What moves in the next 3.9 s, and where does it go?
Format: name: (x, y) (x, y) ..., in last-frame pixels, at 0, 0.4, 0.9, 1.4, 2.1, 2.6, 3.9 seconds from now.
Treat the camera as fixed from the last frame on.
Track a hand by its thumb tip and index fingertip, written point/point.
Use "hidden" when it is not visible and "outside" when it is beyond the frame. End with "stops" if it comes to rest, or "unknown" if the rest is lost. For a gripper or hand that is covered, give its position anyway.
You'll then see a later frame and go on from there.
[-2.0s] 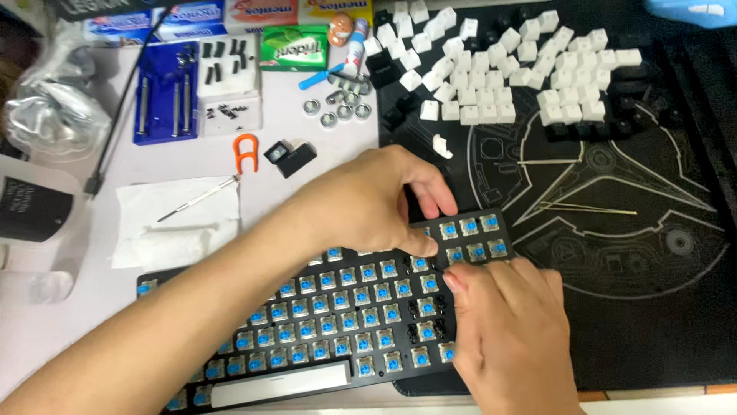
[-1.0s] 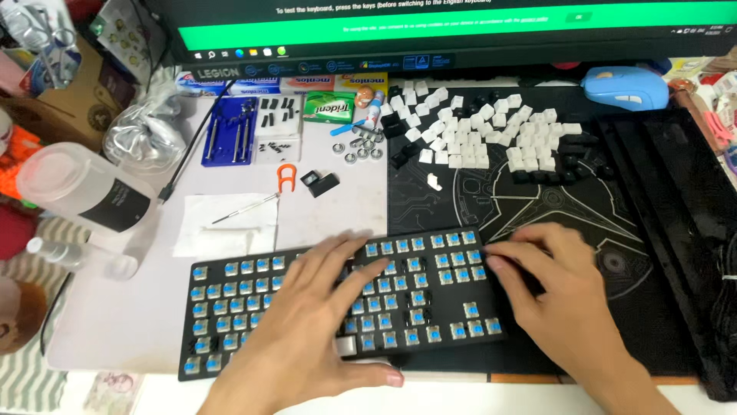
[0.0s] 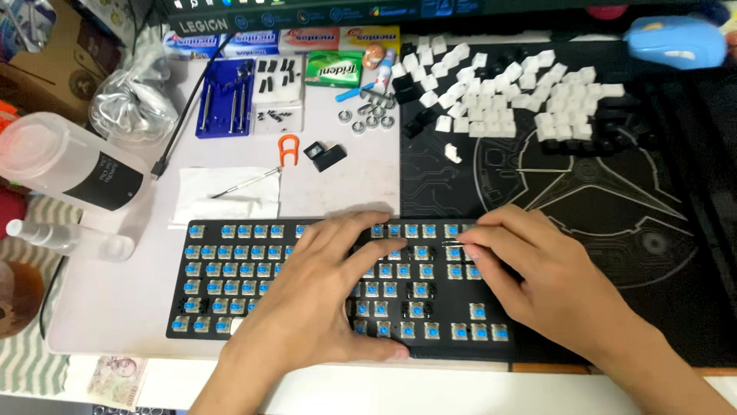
gold tweezers: (463, 242) (452, 247) (450, 248) (449, 248) (453, 248) (449, 248) (496, 233)
left hand: (404, 359)/(405, 245) (409, 352)/(410, 243) (408, 355)/(408, 243) (410, 354)/(407, 245) (408, 354)/(406, 247) (409, 355)/(405, 250) (408, 365)/(403, 260)
right hand: (471, 252)/(462, 238) (464, 255)/(457, 243) (472, 255)/(460, 248) (466, 257)/(458, 247) (469, 259)/(462, 247) (469, 255)/(457, 248) (509, 232)/(505, 225)

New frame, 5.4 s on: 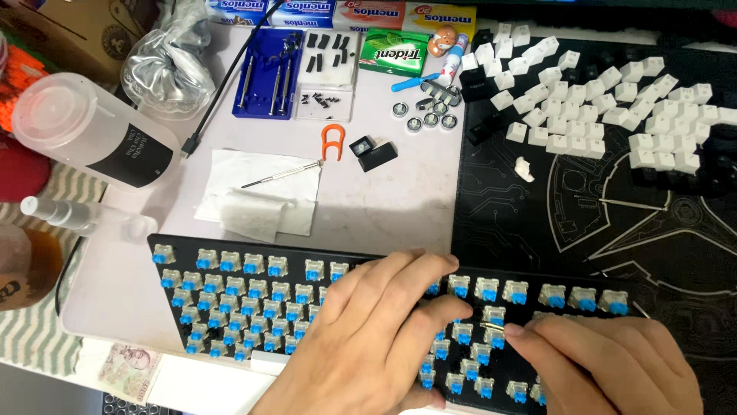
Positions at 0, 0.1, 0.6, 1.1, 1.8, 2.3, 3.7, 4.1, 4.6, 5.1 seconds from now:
black mechanical keyboard with blue switches: (386, 334) (386, 337) (388, 328) (371, 309) (376, 306) stops
gold tweezers: (504, 330) (505, 333) (504, 323) (622, 250) hidden hidden (661, 273) stops
small silver precision screwdriver: (641, 311) (641, 311) (641, 311) (641, 311) (548, 283) (496, 217) (480, 218) (480, 220) (482, 226) (488, 222)
left hand: (466, 394)/(456, 309) (466, 393)/(457, 313) (463, 406)/(457, 300) (453, 399)/(455, 273) (459, 395)/(442, 287) (463, 394)/(446, 326) (462, 382)/(448, 329) (459, 342)/(438, 276) (471, 321)/(463, 279) (459, 308)/(460, 281)
right hand: (520, 358)/(505, 331) (519, 359)/(507, 336) (516, 361)/(502, 321) (638, 261)/(640, 250) (555, 284)/(541, 282) (491, 235)/(477, 237) (462, 235)/(473, 212) (463, 234)/(470, 213) (467, 237)/(470, 215) (472, 230)/(474, 203)

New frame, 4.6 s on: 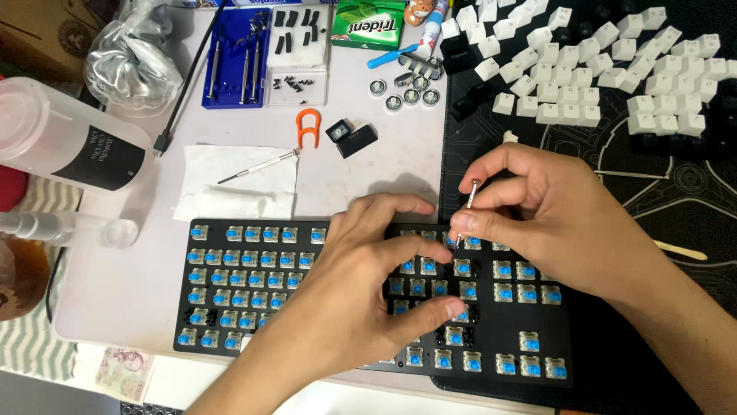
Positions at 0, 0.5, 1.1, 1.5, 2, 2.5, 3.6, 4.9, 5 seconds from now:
small silver precision screwdriver: (466, 211) (472, 206) (541, 253) (519, 318) (515, 318) (511, 319) (507, 313) (506, 322) (506, 321)
left hand: (460, 311)/(452, 267) (450, 296)/(450, 268) (464, 301)/(453, 268) (459, 284)/(454, 278) (444, 262)/(443, 298) (448, 270)/(463, 253) (452, 276)/(469, 249) (447, 269)/(455, 264) (446, 269)/(454, 266)
right hand: (457, 222)/(460, 197) (461, 214)/(463, 184) (526, 265)/(510, 238) (491, 289)/(484, 267) (486, 274)/(477, 262) (493, 284)/(479, 271) (489, 283)/(479, 270) stops

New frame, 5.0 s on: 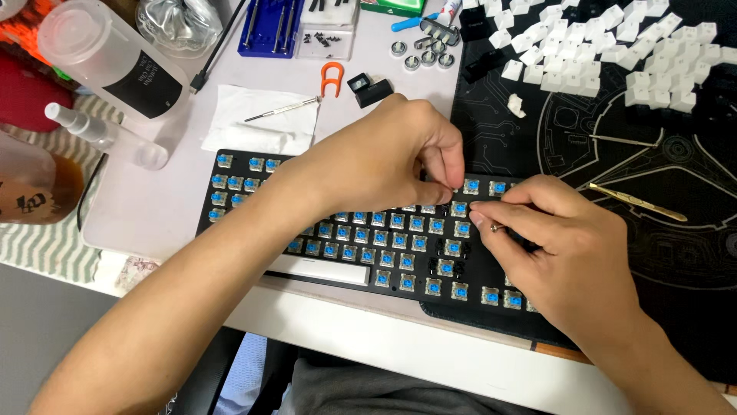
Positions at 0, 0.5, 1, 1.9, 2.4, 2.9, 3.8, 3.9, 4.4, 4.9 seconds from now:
left hand: (445, 199)/(452, 195) (448, 202)/(455, 201) (449, 208)/(460, 196) (446, 201)/(466, 184) (444, 202)/(460, 195) (440, 204)/(473, 171) (444, 210)/(473, 178) (446, 213)/(477, 180) (449, 216)/(474, 185) (445, 211)/(472, 184)
right hand: (482, 212)/(475, 209) (483, 213)/(476, 208) (482, 214)/(476, 208) (482, 215)/(475, 212) (482, 213)/(476, 209) (480, 218)/(476, 210) (486, 219)/(476, 208) (482, 222)/(476, 208) (493, 225)/(482, 198) (482, 229)/(476, 206)

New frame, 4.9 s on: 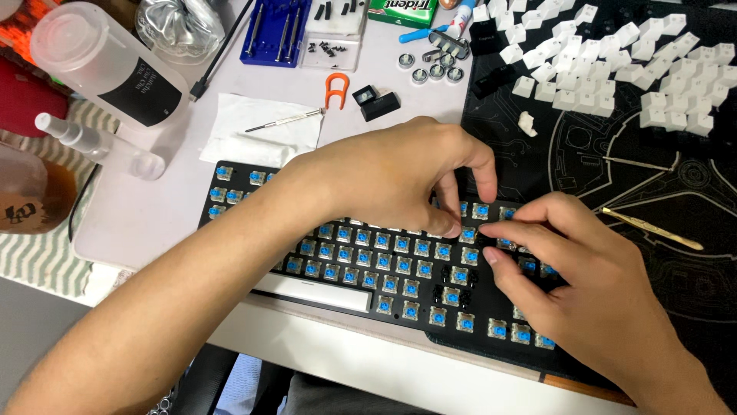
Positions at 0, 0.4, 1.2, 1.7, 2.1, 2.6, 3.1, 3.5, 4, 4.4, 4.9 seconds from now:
small silver precision screwdriver: (515, 245) (519, 244) (571, 220) (605, 206) (637, 189) (624, 198) (632, 173) (498, 225) (465, 216) (462, 206) hidden
left hand: (454, 234)/(483, 206) (454, 235)/(483, 207) (457, 233)/(477, 204) (452, 233)/(476, 207) (446, 229)/(475, 206) (456, 225)/(466, 222) (451, 232)/(459, 230) (439, 233)/(466, 221) (425, 244)/(470, 205) (438, 332)/(476, 179) (430, 353)/(465, 190)
right hand: (493, 253)/(487, 229) (492, 253)/(486, 232) (491, 251)/(488, 223) (618, 198)/(597, 176) (653, 187)/(664, 156) (651, 204)/(652, 192) (644, 200)/(643, 148) (505, 230)/(508, 212) (481, 241)/(478, 221) (471, 220)/(466, 204) (473, 228)/(464, 196)

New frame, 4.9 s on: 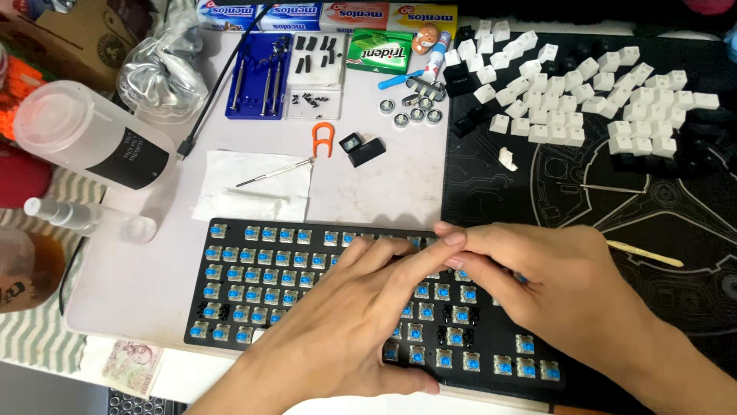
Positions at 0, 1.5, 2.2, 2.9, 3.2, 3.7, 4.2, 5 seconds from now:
gold tweezers: (637, 251) (637, 251) (637, 251) (637, 251) (637, 251) (655, 246) (519, 278) hidden
left hand: (433, 394)/(450, 236) (436, 388)/(449, 245) (433, 386)/(446, 240) (435, 382)/(456, 247) (441, 388)/(449, 257) (433, 388)/(444, 263) (444, 386)/(446, 260) (436, 384)/(442, 251)
right hand: (461, 267)/(449, 237) (455, 260)/(447, 257) (473, 280)/(442, 274) (488, 269)/(466, 212) (605, 234)/(598, 200) (617, 249)/(614, 236) (563, 269)/(525, 271) (494, 255)/(516, 267)

